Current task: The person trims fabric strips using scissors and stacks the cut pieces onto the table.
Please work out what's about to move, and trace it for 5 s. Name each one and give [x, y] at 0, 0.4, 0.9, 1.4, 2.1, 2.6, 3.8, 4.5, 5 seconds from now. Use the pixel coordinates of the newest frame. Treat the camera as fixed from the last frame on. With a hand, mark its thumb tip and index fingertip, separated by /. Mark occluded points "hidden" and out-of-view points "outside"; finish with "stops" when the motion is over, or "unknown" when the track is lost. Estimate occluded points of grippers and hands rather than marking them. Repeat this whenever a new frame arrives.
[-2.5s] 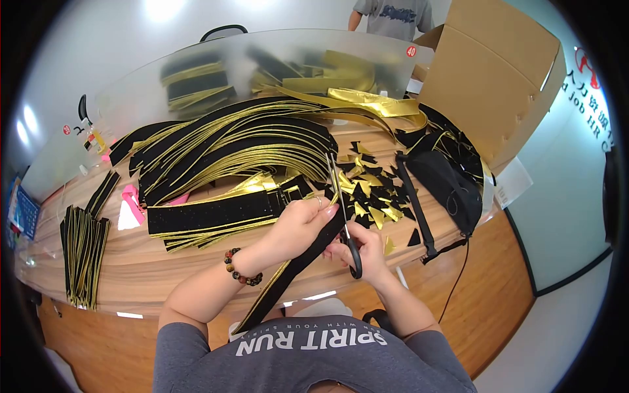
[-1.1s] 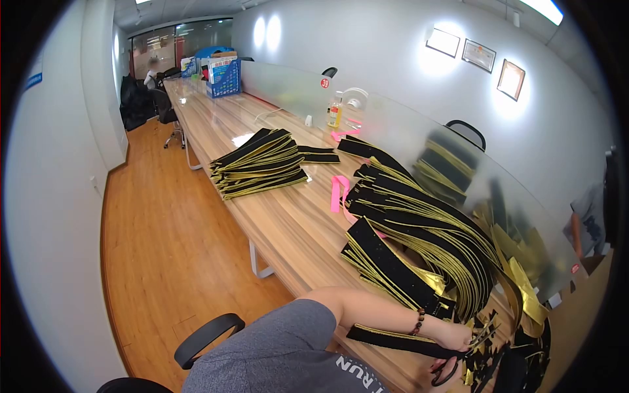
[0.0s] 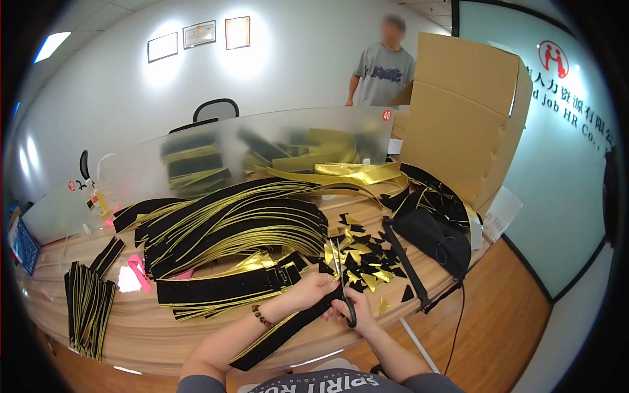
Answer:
black-handled scissors: [343, 287] [348, 280] [355, 273] [350, 280] [346, 280] [351, 276] [298, 307] [333, 268] [334, 275]
black fabric strip with gold edges: [285, 329] [288, 327] [265, 314] [115, 289] [74, 303] stops
black fabric strip with gold edges: [216, 288] [216, 288] [216, 288] [216, 288] [216, 288] [216, 288] [272, 278] [285, 295] [287, 301]
left hand: [338, 283]/[337, 296] [337, 278]/[337, 292] [264, 266]/[271, 258] [60, 284]/[57, 277] [72, 330]/[66, 329] [65, 331]/[57, 336] [216, 327]/[210, 311] [212, 344]/[229, 333] [215, 346]/[229, 337]
right hand: [331, 302]/[333, 301] [343, 288]/[334, 295] [370, 266]/[339, 275] [354, 274]/[335, 279] [349, 274]/[332, 277] [354, 272]/[336, 275] [289, 300]/[283, 294] [319, 271]/[316, 267] [318, 272]/[315, 264]

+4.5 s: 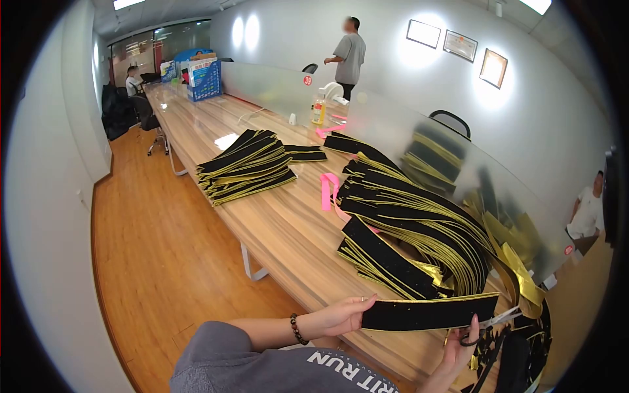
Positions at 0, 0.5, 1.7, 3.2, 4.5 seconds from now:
black-handled scissors: [484, 326] [483, 331] [481, 306] [499, 323] [498, 313]
black fabric strip with gold edges: [429, 313] [424, 319] [415, 328] [432, 330] [441, 336]
left hand: [372, 300]/[389, 304] [369, 302]/[383, 306] [434, 306]/[423, 314] [446, 303]/[449, 301] [467, 321]/[475, 306]
right hand: [476, 320]/[476, 316] [482, 320]/[479, 313] [456, 309]/[468, 299] [465, 326]/[480, 315] [470, 324]/[477, 308]

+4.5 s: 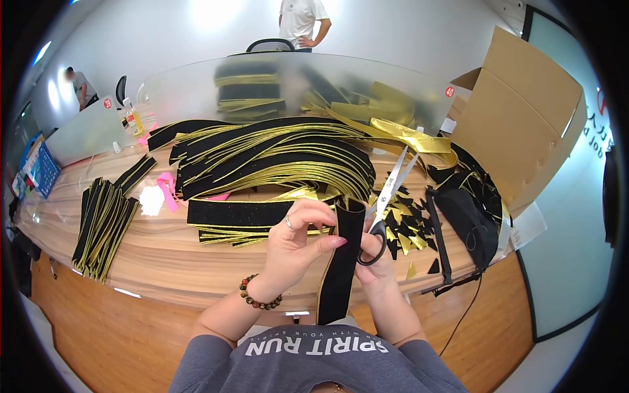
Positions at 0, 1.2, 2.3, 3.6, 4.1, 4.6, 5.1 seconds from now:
black-handled scissors: [383, 204] [433, 187] [411, 188] [403, 201] [399, 196] stops
black fabric strip with gold edges: [340, 260] [355, 258] [328, 262] [325, 269] [315, 270] [319, 269] [318, 265]
left hand: [341, 241]/[336, 221] [363, 231]/[364, 217] [352, 224]/[363, 224] [358, 239]/[362, 245] [354, 239]/[359, 244] [351, 232]/[361, 235] [347, 230]/[353, 240]
right hand: [353, 238]/[354, 213] [388, 223]/[399, 191] [365, 214]/[379, 187] [369, 225]/[380, 203] [363, 222]/[377, 199] stops

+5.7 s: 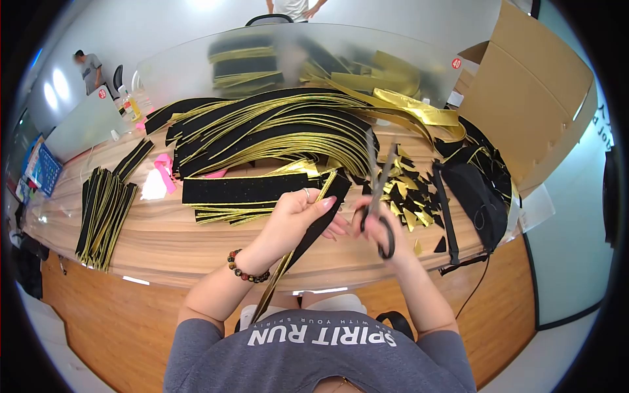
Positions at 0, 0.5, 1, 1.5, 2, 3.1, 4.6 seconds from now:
black-handled scissors: [376, 201] [351, 223] [350, 221] [347, 219] [350, 222] [366, 221] [391, 209]
black fabric strip with gold edges: [302, 241] [307, 249] [307, 248] [302, 253] [294, 266] [309, 258] [220, 215]
left hand: [331, 197]/[337, 208] [338, 206]/[339, 221] [336, 202]/[338, 217] [332, 199]/[336, 210] [329, 202]/[332, 218] [366, 207]/[361, 213] [221, 164]/[226, 136]
right hand: [367, 219]/[355, 205] [336, 255]/[341, 238] [336, 256]/[340, 233] [336, 254]/[343, 244] [339, 247]/[340, 243] [359, 230]/[354, 233] [405, 198]/[379, 208]

